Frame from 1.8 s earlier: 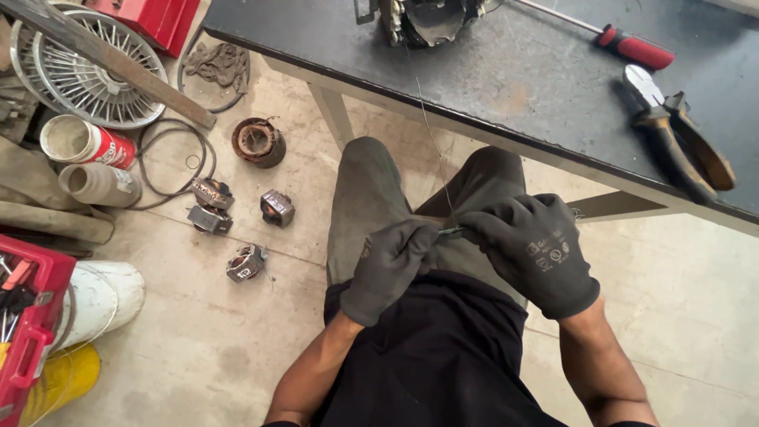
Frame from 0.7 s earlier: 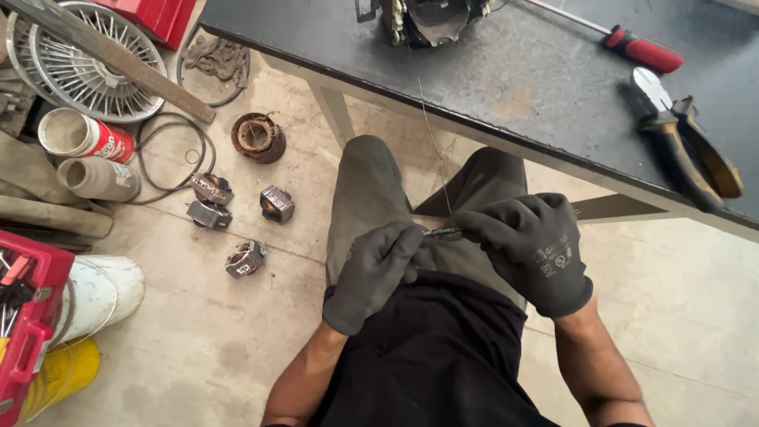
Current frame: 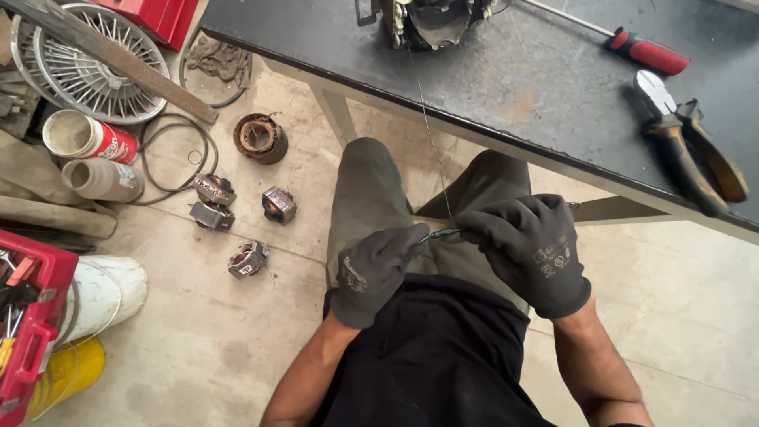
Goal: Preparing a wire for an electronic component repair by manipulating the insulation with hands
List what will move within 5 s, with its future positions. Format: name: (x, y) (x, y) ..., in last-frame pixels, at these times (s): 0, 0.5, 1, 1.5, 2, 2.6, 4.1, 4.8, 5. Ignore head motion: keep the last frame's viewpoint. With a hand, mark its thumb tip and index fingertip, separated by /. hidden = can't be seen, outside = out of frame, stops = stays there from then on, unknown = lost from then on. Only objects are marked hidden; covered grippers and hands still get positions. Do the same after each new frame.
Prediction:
twisted green wire bundle: (442, 234) (441, 234) (438, 234) (436, 232) (437, 231) (435, 227) (433, 225) stops
left hand: (417, 234)/(410, 223) (410, 227)/(428, 248) (410, 242)/(419, 260) (421, 238)/(408, 231) (407, 224)/(416, 248) (413, 234)/(415, 224) (411, 235)/(415, 224) (402, 221)/(410, 250) (402, 227)/(408, 226)

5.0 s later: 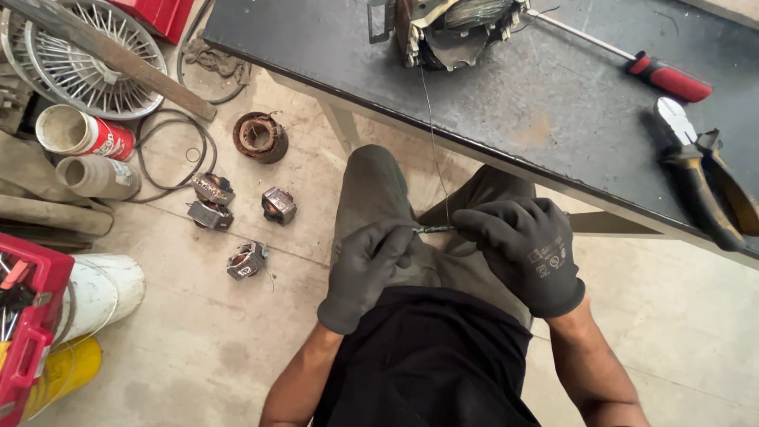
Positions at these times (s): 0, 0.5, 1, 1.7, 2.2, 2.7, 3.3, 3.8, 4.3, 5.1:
twisted green wire bundle: (435, 229) (436, 228) (433, 225) (437, 222) (437, 216) (435, 211) (431, 213) (433, 207) (430, 206) (432, 198)
left hand: (406, 232)/(412, 230) (406, 243)/(407, 227) (397, 228)/(409, 243) (400, 239)/(397, 220) (402, 216)/(409, 238) (402, 216)/(386, 225) (397, 215)/(405, 229) (395, 221)/(392, 215) (394, 205)/(403, 230) (412, 204)/(408, 191)
right hand: (486, 239)/(459, 211) (482, 238)/(453, 207) (477, 234)/(454, 206) (479, 227)/(453, 199) (481, 221)/(457, 198) (480, 231)/(455, 191) (476, 221)/(454, 193) (476, 218)/(456, 187) (480, 212)/(455, 187) (482, 213)/(454, 184)

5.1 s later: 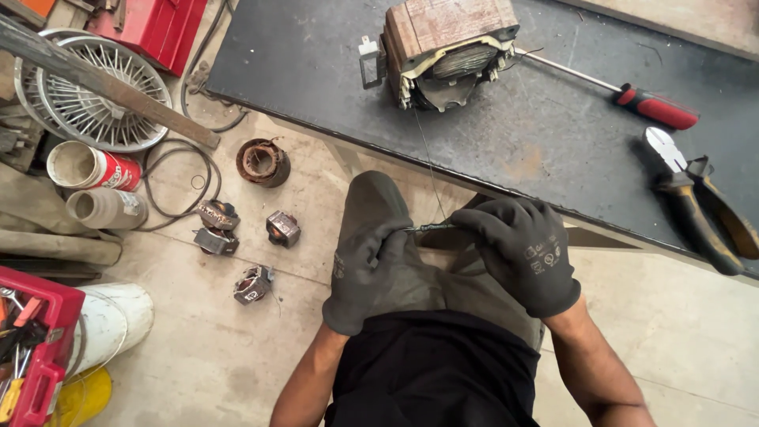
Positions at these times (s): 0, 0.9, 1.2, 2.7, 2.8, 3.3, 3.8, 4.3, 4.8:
left hand: (411, 233)/(407, 221) (408, 231)/(418, 230) (447, 235)/(443, 213) (418, 237)/(420, 241) (420, 240)/(421, 239) (398, 235)/(413, 245) (410, 243)/(415, 233) (410, 234)/(416, 224) (412, 246)/(407, 241)
right hand: (480, 240)/(451, 213) (484, 235)/(459, 219) (482, 232)/(458, 217) (465, 226)/(444, 218) (464, 224)/(441, 219) (466, 224)/(443, 213) (470, 218)/(449, 210) (451, 233)/(448, 216) (461, 229)/(447, 207)

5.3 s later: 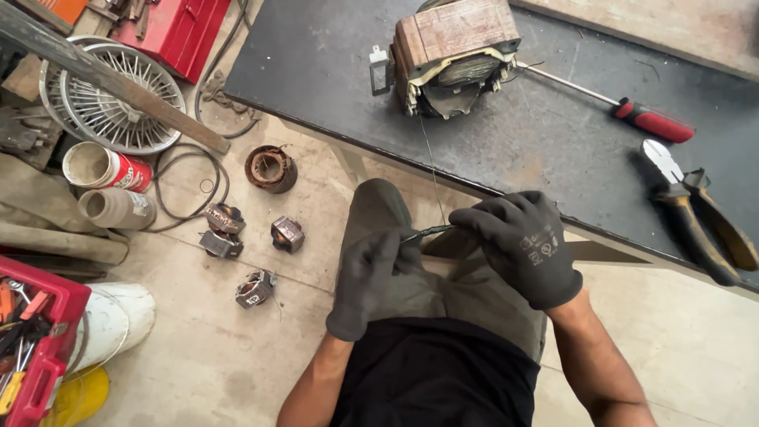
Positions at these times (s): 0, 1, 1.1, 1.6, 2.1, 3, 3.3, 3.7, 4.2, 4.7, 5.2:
twisted green wire bundle: (432, 231) (432, 225) (433, 224) (431, 224) (427, 221) (428, 218) stops
left hand: (399, 235)/(414, 238) (400, 220)/(398, 214) (411, 230)/(408, 216) (406, 228)/(414, 233) (414, 230)/(408, 231) (403, 230)/(409, 230) (401, 230)/(401, 221) (393, 215)/(401, 221) (391, 228)/(396, 212) (406, 217)/(407, 205) (407, 221)/(409, 214)
right hand: (474, 229)/(452, 216) (471, 230)/(450, 208) (471, 229)/(453, 208) (467, 223)/(449, 208) (466, 220)/(442, 202) (464, 220)/(445, 198) (463, 219)/(443, 201) (455, 221)/(447, 205) (459, 220)/(447, 201) (446, 220)/(445, 200) (437, 227)/(435, 190)

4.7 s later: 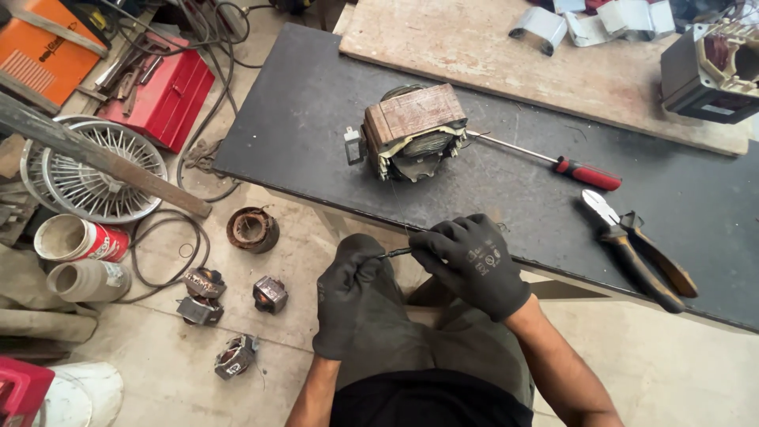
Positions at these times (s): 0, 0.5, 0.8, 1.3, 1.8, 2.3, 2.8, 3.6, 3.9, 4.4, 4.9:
twisted green wire bundle: (398, 251) (401, 253) (391, 244) (475, 223) (455, 247) (423, 255) (422, 251) (425, 269) (426, 329) outside outside
left hand: (381, 257)/(381, 247) (383, 261)/(384, 255) (373, 263)/(374, 253) (365, 268)/(371, 258) (397, 249)/(402, 236) (417, 151)/(422, 156) (432, 130)/(444, 130) (427, 117)/(436, 121) (434, 176)/(442, 157) (419, 266)/(438, 264) (392, 210)/(411, 213)
right hand: (417, 257)/(415, 240) (409, 264)/(404, 232) (425, 245)/(400, 224) (496, 230)/(478, 219) (493, 265)/(474, 238) (465, 275)/(443, 239) (450, 267)/(439, 244) (457, 282)/(444, 265) (468, 347)/(458, 328) outside outside

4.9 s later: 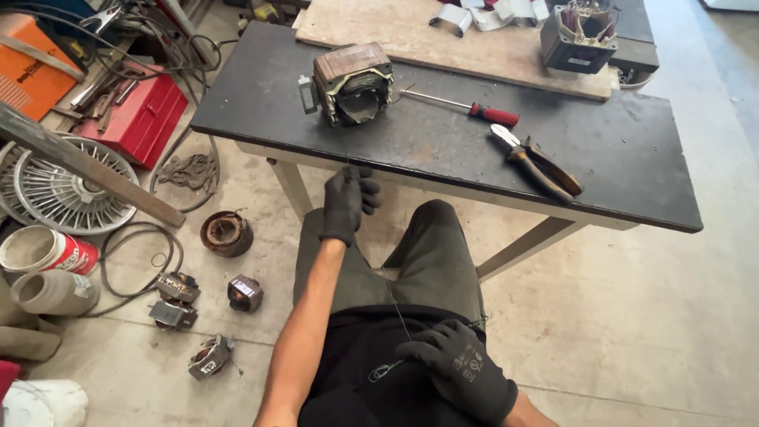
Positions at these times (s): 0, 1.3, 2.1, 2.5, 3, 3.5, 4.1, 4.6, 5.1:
twisted green wire bundle: (387, 369) (372, 388) (384, 377) (385, 373) (382, 372) (382, 372) (383, 363) stops
left hand: (351, 170)/(367, 174) (376, 291)/(389, 289) (359, 390)/(370, 380) (367, 389)/(368, 371) (365, 391)/(366, 371) (357, 389)/(372, 385) (351, 372)/(363, 360) (354, 366)/(368, 381) (361, 375)/(364, 360)
right hand: (430, 371)/(400, 349) (410, 387)/(384, 363) (426, 390)/(400, 361) (424, 387)/(401, 355) (415, 376)/(400, 354) (414, 372)/(397, 353) (414, 364)/(398, 345) stops

